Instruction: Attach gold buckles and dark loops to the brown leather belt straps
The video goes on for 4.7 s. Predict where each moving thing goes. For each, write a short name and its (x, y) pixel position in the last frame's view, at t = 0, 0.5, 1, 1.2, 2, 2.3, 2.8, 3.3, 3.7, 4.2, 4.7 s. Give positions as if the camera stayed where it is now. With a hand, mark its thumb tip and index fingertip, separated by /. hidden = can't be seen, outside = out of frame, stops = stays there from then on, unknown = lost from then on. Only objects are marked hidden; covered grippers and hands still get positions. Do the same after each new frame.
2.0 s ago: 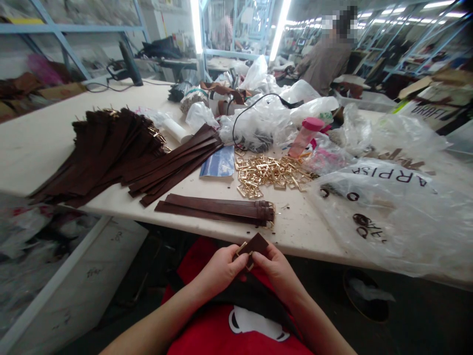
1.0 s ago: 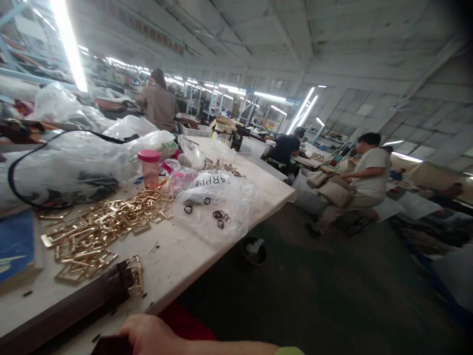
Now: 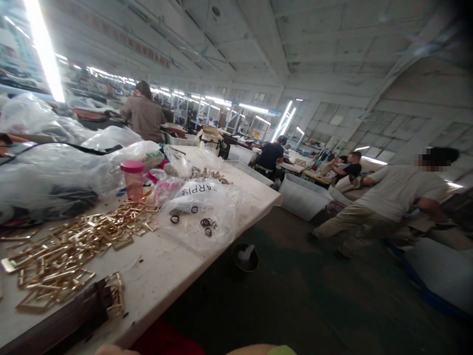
dark belt loop: (174, 219) (174, 219) (174, 219) (174, 219) (174, 219) (174, 219) (174, 219) (174, 219) (174, 219) (174, 224) (156, 251)

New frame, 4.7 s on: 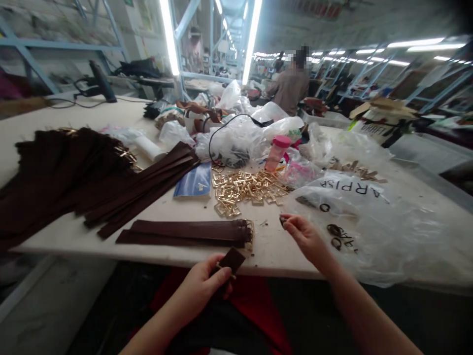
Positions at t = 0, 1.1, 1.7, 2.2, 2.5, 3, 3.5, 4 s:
brown leather strap: (228, 264) (204, 297) (222, 297) (207, 312) (207, 318) (208, 323) (205, 335) (218, 318)
gold buckle: (225, 271) (200, 295) (211, 294) (218, 299) (231, 297) (227, 298) (239, 298) (233, 306)
dark belt loop: (283, 220) (226, 260) (234, 285) (231, 299) (227, 290) (228, 298) (228, 306) hidden
left hand: (233, 268)/(233, 266) (207, 311)/(213, 303) (211, 304)/(218, 276) (213, 314)/(213, 308) (199, 343)/(217, 309) (212, 331)/(219, 318) (217, 318)/(218, 322) (216, 319)/(216, 318)
right hand: (284, 224)/(284, 229) (208, 281)/(214, 268) (224, 281)/(225, 274) (212, 308)/(209, 311) (211, 310)/(221, 306) (223, 309)/(211, 288) (218, 303)/(216, 302) (215, 304)/(214, 296)

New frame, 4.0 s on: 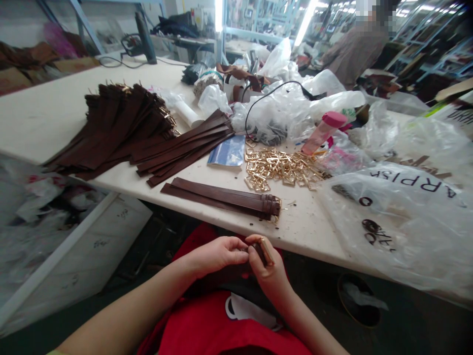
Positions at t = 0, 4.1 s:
left hand: (254, 257)/(250, 258) (180, 123)/(173, 113)
right hand: (250, 248)/(248, 243) (259, 200)/(260, 194)

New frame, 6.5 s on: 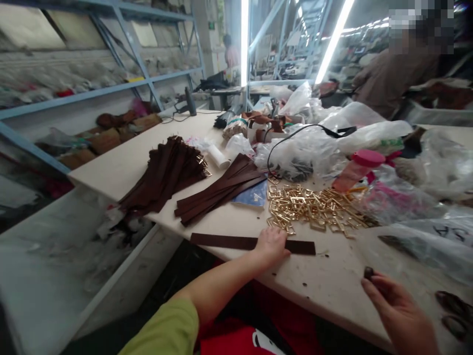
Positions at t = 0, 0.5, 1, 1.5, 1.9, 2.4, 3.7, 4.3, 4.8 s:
brown leather strap: (253, 244) (286, 256) (271, 265) (272, 255) (273, 248) (276, 252) (278, 257) (278, 261) (279, 270)
dark belt loop: (368, 273) (323, 257) (299, 265) hidden hidden hidden hidden hidden hidden
gold buckle: hidden hidden hidden hidden (323, 216) (288, 238) (269, 257) (271, 261) (268, 268)
left hand: (292, 254)/(285, 240) (284, 255)/(284, 251) (270, 267)/(273, 265) (279, 251)/(281, 254) (278, 247)/(280, 249) (283, 252)/(289, 254) (278, 267)/(281, 272) (278, 268)/(275, 275) (279, 277)/(277, 285)
right hand: (369, 283)/(372, 282) (330, 260)/(326, 253) (300, 264)/(298, 256) (288, 246)/(282, 252) (322, 214)/(321, 216) (290, 244)/(293, 250) (278, 261)/(274, 259) (280, 266)/(277, 259) (282, 274)/(282, 271)

